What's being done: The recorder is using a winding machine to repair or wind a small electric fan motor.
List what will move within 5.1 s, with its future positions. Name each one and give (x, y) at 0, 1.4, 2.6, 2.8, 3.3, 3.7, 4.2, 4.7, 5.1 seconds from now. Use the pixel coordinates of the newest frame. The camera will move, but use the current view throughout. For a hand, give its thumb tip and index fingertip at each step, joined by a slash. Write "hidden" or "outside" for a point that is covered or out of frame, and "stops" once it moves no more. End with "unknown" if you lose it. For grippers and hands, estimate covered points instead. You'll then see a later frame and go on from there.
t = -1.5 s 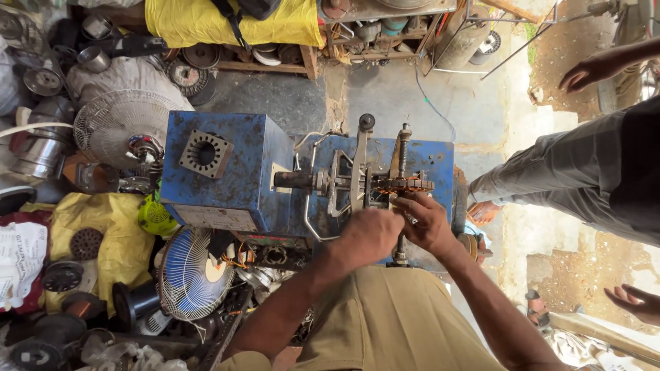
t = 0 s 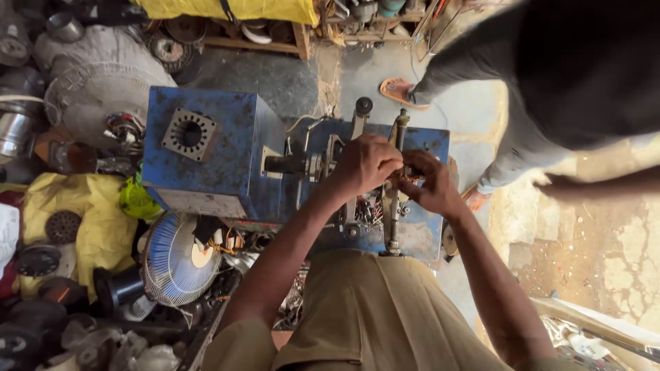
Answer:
left hand: (398, 167)/(392, 166) (402, 156)/(392, 157) (405, 155)/(399, 154) (406, 149)/(398, 149) (390, 218)/(386, 219) (399, 162)/(391, 165) (395, 150)/(384, 157) (381, 209)/(382, 212) (395, 161)/(390, 159)
right hand: (397, 183)/(397, 161) (401, 188)/(404, 180) (405, 183)/(409, 178) (401, 181)/(411, 166) (397, 185)/(398, 159) (401, 188)/(404, 178) (399, 174)/(408, 156) (393, 182)/(399, 162) (398, 180)/(409, 164)

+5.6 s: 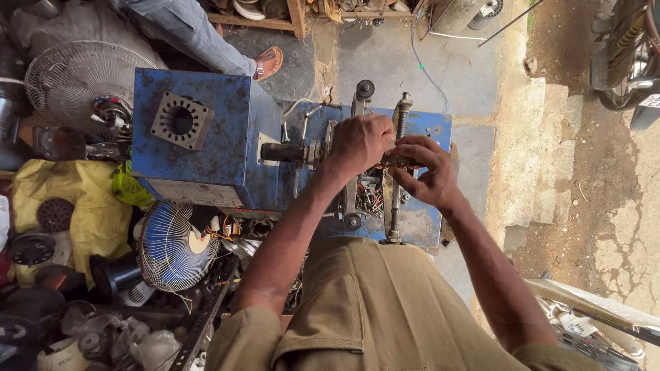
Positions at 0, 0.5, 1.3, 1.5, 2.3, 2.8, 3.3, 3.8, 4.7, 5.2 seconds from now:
round fan motor stator with copper windings: (400, 161) (399, 159) (400, 165) (398, 163) (396, 161) (407, 158) (407, 158) (405, 158) (379, 157) (379, 159)
left hand: (393, 136)/(384, 138) (389, 163)/(384, 161) (373, 201)/(374, 199) (333, 172)/(340, 148) (335, 166)/(346, 150) (336, 165)/(346, 148) stops
right hand: (393, 171)/(395, 151) (390, 167)/(389, 136) (436, 162)/(414, 153) (428, 162)/(410, 151) (429, 160)/(411, 151) (413, 191)/(415, 175) (412, 187)/(407, 178) (448, 153)/(420, 141) (416, 154)/(387, 147) (428, 133)/(415, 122)

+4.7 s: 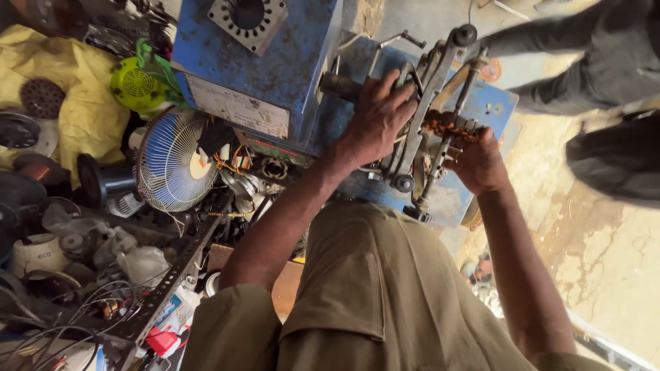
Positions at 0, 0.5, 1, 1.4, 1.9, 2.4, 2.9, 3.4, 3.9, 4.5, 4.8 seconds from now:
round fan motor stator with copper windings: (455, 127) (454, 129) (454, 129) (454, 129) (454, 129) (454, 131) (455, 125) (468, 126) stops
bent metal rotary winding arm: (365, 87) (365, 87) (365, 87) (365, 87) (365, 87) (365, 87) (365, 87) (388, 91) (376, 88) (358, 95) (359, 96)
left hand: (396, 124)/(414, 105) (396, 122)/(413, 103) (397, 122)/(414, 103) (394, 126)/(415, 99) (135, 68)/(116, 52) (166, 67)/(169, 66) (251, 150)/(216, 134) (397, 83)/(387, 43) (387, 138)/(384, 106) (379, 162)/(386, 147) (381, 166)/(389, 148)
right hand: (494, 135)/(447, 119) (511, 115)/(486, 100) (520, 66)/(520, 53) (504, 56)/(535, 1) (548, 60)/(523, 57) (452, 116)/(433, 133) (439, 113)/(426, 130) (439, 106)/(418, 120) stops

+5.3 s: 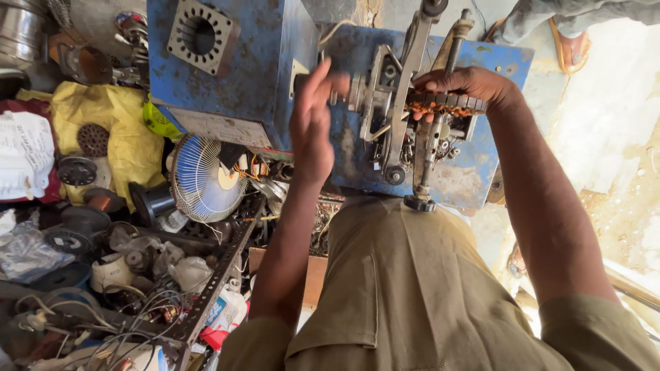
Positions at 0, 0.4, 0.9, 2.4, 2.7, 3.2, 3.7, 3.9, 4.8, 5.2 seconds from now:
bent metal rotary winding arm: (339, 90) (341, 87) (338, 88) (339, 93) (338, 95) (342, 93) (340, 99) (340, 100) (331, 101) (336, 93)
left hand: (324, 109)/(320, 70) (367, 140)/(361, 120) (353, 149)/(354, 135) (334, 90)/(313, 45) (346, 138)/(326, 104) (373, 176)/(377, 170) (375, 181)/(378, 171) (375, 183)/(378, 174) (393, 156)/(390, 144) (393, 125)/(385, 124)
right hand: (431, 84)/(410, 89) (427, 87)/(407, 94) (428, 85)/(408, 89) (431, 87)/(412, 88) (428, 92)/(408, 95) (432, 89)/(411, 94) (373, 61)/(377, 27) (384, 29)/(382, 20) unknown

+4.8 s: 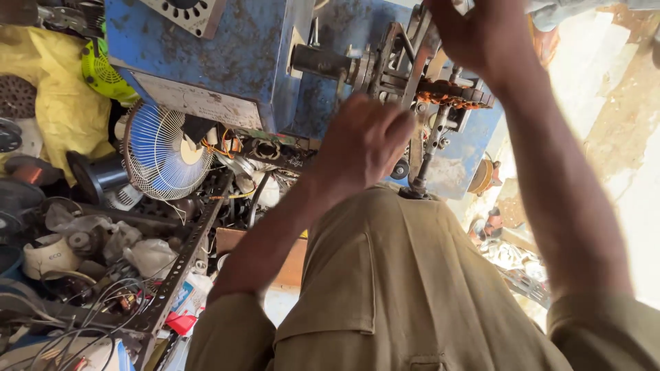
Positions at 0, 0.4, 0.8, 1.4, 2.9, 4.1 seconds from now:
left hand: (407, 136)/(408, 122) (411, 101)/(403, 99) (372, 149)/(375, 140) (363, 66)/(345, 15) (368, 152)/(375, 132) (419, 113)/(417, 78)

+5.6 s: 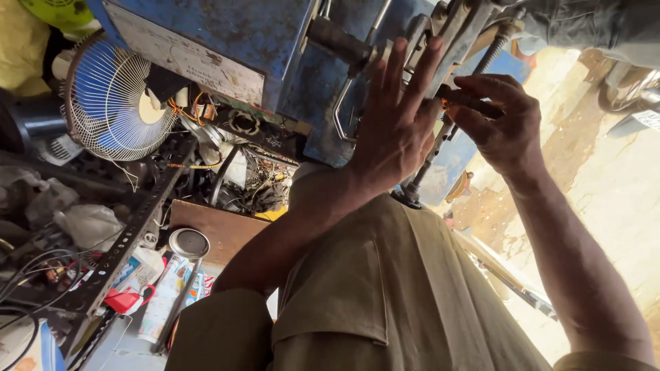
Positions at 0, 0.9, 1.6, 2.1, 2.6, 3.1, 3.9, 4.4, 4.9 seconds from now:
round fan motor stator with copper windings: (469, 102) (480, 95) (487, 93) (492, 95) (502, 80) (499, 87) (496, 86) (508, 83) (506, 85)
left hand: (433, 119)/(427, 111) (456, 97)/(465, 74) (460, 95)/(478, 66) (480, 81)/(490, 57) (470, 65)/(472, 65) (459, 63)/(463, 66) (453, 63)/(459, 65) (503, 96)/(549, 58) (506, 93)/(567, 44)
right hand: (452, 108)/(459, 83) (436, 130)/(522, 102) (433, 130)/(510, 109) (445, 127)/(522, 106) (462, 83)/(541, 70) (456, 92)/(544, 79) (458, 85)/(534, 76) (518, 113)/(509, 90) (495, 102)/(509, 78)

